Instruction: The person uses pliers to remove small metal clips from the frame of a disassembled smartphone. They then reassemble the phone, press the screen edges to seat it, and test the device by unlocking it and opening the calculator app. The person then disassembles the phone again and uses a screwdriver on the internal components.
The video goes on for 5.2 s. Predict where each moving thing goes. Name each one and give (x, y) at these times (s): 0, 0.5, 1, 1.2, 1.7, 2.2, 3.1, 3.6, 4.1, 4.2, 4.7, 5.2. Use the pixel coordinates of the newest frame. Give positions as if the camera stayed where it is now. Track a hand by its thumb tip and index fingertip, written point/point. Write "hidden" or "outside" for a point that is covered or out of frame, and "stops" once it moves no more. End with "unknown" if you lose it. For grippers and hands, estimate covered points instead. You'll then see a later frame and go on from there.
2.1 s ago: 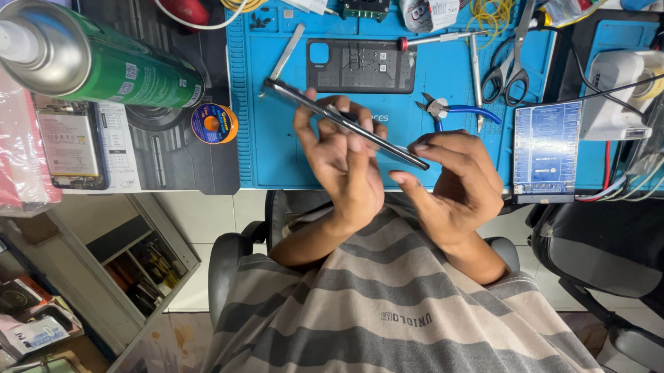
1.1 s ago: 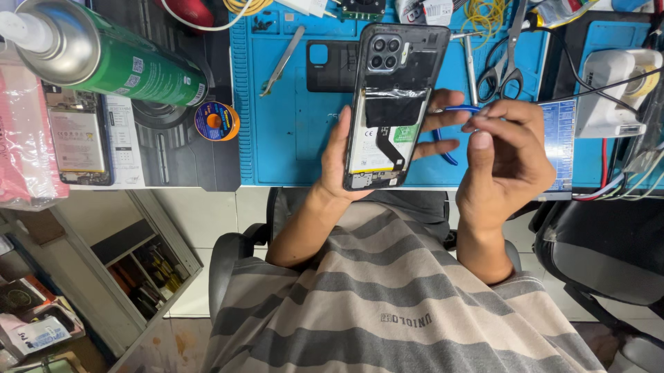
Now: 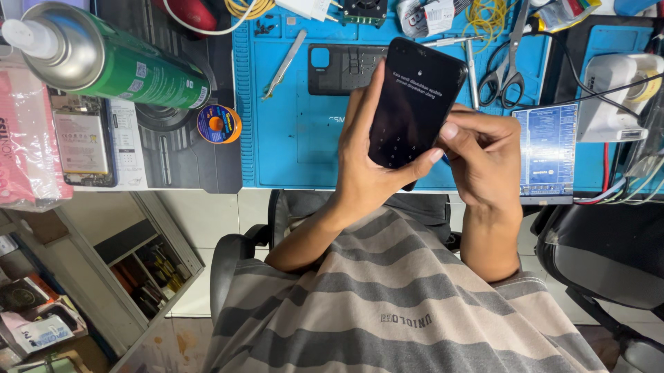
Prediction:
black smartphone with back cover removed: (417, 110) (422, 106) (421, 115) (423, 120) (407, 129) (386, 137) (401, 116) (384, 136) (405, 119) (418, 103) (404, 98) (400, 103)
left hand: (439, 153)/(378, 67) (409, 136)/(376, 75) (411, 145)/(404, 101) (419, 148)/(414, 101) (419, 165)/(390, 67) (398, 161)/(379, 84) (347, 80)/(350, 49) (357, 67)/(354, 37) (357, 58)/(357, 32) (361, 56)/(359, 44) (367, 90)/(364, 79) (359, 91)/(356, 82)
right hand: (448, 130)/(442, 118) (469, 113)/(439, 91) (459, 128)/(418, 102) (421, 175)/(407, 96) (408, 199)/(384, 113) (392, 197)/(370, 124) (389, 161)/(412, 93) (392, 182)/(406, 110) (397, 162)/(419, 93) (398, 147)/(428, 79) (384, 145)/(409, 74) (380, 148)/(412, 77)

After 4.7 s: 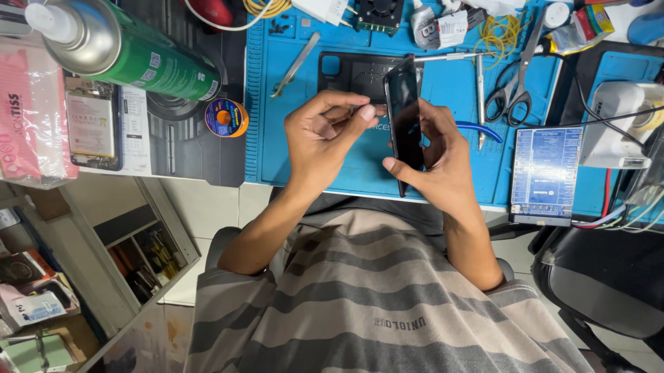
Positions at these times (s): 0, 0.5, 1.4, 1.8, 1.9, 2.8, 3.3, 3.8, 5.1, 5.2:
black smartphone with back cover removed: (405, 120) (401, 124) (371, 144) (359, 150) (354, 151) (355, 151) (356, 150) (358, 152) (353, 155) (353, 155)
silver precision screwdriver with red cap: (448, 57) (448, 57) (448, 57) (448, 57) (448, 57) (443, 63) (458, 56) (434, 65) (428, 101) (431, 103)
left hand: (369, 111)/(367, 100) (361, 111)/(359, 102) (358, 139)/(370, 92) (328, 125)/(332, 116) (321, 123)/(322, 123) (327, 178)/(314, 118) (327, 180)/(317, 116) (327, 176)/(317, 124) (362, 140)/(355, 128) (362, 142)/(357, 132)
right hand: (382, 163)/(411, 97) (378, 166)/(414, 100) (358, 193)/(383, 117) (390, 158)/(370, 135) (390, 147)/(371, 134) (446, 80)/(439, 59) (487, 61)/(477, 51) (410, 68)/(427, 47) (379, 121)/(390, 100) (382, 126)/(393, 107)

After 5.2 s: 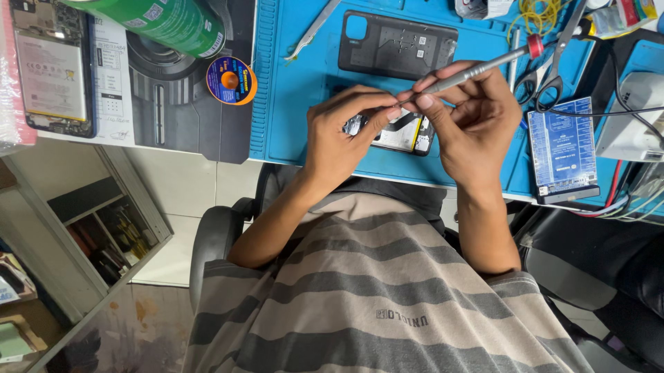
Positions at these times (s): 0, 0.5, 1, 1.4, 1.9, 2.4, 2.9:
silver precision screwdriver with red cap: (469, 73) (481, 80) (479, 95) (482, 84) (483, 95) (477, 98) (477, 101)
left hand: (397, 110)/(393, 98) (398, 111)/(399, 97) (400, 110)/(398, 100) (400, 109)/(396, 95) (392, 122)/(394, 116) (379, 122)/(375, 115) (377, 121)/(375, 115)
right hand: (424, 93)/(441, 72) (428, 99)/(450, 79) (428, 106)/(454, 81) (439, 101)/(583, 73) (449, 101)/(530, 63) (450, 100)/(515, 62) (453, 103)/(517, 71)

